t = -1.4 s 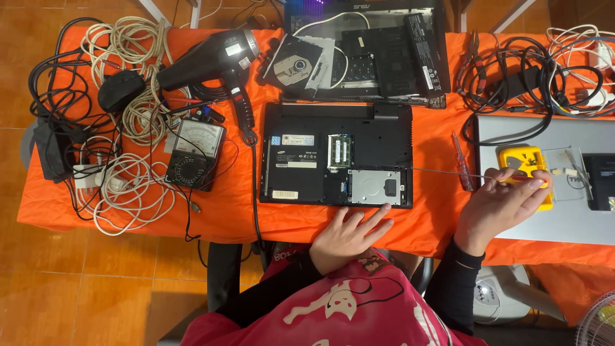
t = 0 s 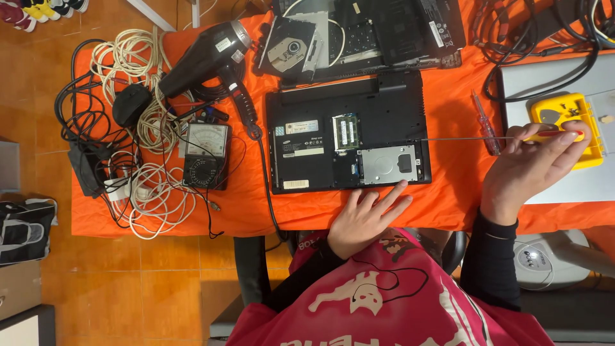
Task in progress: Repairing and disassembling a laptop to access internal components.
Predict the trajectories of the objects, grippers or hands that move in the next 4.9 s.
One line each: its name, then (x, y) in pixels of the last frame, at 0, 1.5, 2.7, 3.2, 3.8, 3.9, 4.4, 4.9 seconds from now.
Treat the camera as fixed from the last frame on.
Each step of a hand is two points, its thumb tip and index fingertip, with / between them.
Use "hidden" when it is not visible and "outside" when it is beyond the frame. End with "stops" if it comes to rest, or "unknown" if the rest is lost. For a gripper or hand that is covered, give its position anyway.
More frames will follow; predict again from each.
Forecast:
yellow-handled screwdriver: (509, 137) (508, 131) (504, 131) (479, 126) (449, 113) stops
right hand: (569, 140)/(553, 136) (564, 129)/(548, 125) (565, 127)/(551, 123) (519, 114)/(518, 104) (448, 109)/(458, 88) (450, 105)/(462, 86) (437, 112)/(451, 93) (450, 111)/(459, 87)

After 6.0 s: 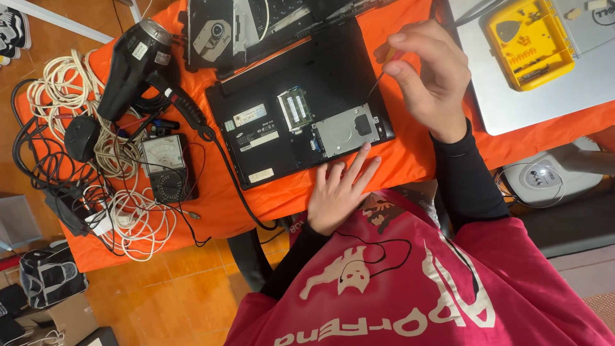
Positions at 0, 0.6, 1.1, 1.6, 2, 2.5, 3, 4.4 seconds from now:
yellow-handled screwdriver: (385, 70) (399, 47) (402, 50) (404, 45) (404, 49) (403, 43) (390, 65) (389, 70)
right hand: (383, 68)/(393, 43) (409, 33)/outside (417, 34)/outside (422, 24)/outside (425, 27)/(422, 7) (426, 20)/(418, 8) (387, 66)/(401, 32) (397, 58)/(402, 37)

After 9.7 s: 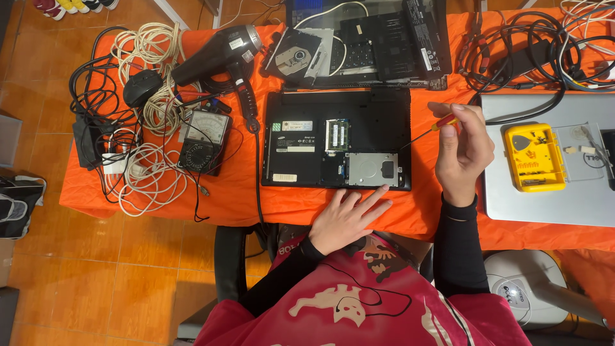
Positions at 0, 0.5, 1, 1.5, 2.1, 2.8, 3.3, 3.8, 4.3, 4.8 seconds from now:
right hand: (441, 123)/(449, 107) (427, 130)/(447, 114) stops

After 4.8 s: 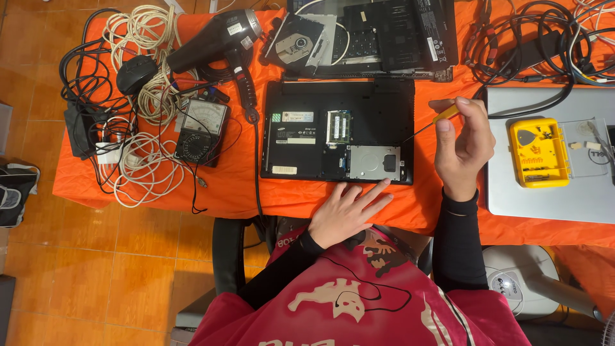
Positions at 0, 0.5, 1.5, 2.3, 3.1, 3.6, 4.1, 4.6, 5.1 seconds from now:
right hand: (437, 118)/(456, 97) (433, 119)/(453, 101) (436, 115)/(456, 100) (432, 115)/(453, 97) (446, 111)/(473, 97) (444, 111)/(471, 97) (451, 110)/(472, 91) (446, 111)/(468, 97) (443, 112)/(466, 99)

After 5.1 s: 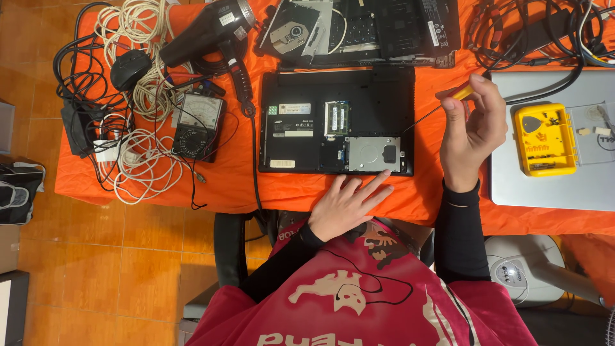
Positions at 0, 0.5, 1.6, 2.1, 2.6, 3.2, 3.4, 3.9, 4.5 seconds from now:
right hand: (446, 98)/(470, 83) (445, 99)/(467, 81) (449, 97)/(469, 85) (451, 100)/(471, 87) (453, 96)/(477, 81) (453, 103)/(475, 83) (450, 101)/(477, 85) (437, 111)/(463, 89) (443, 112)/(467, 93)

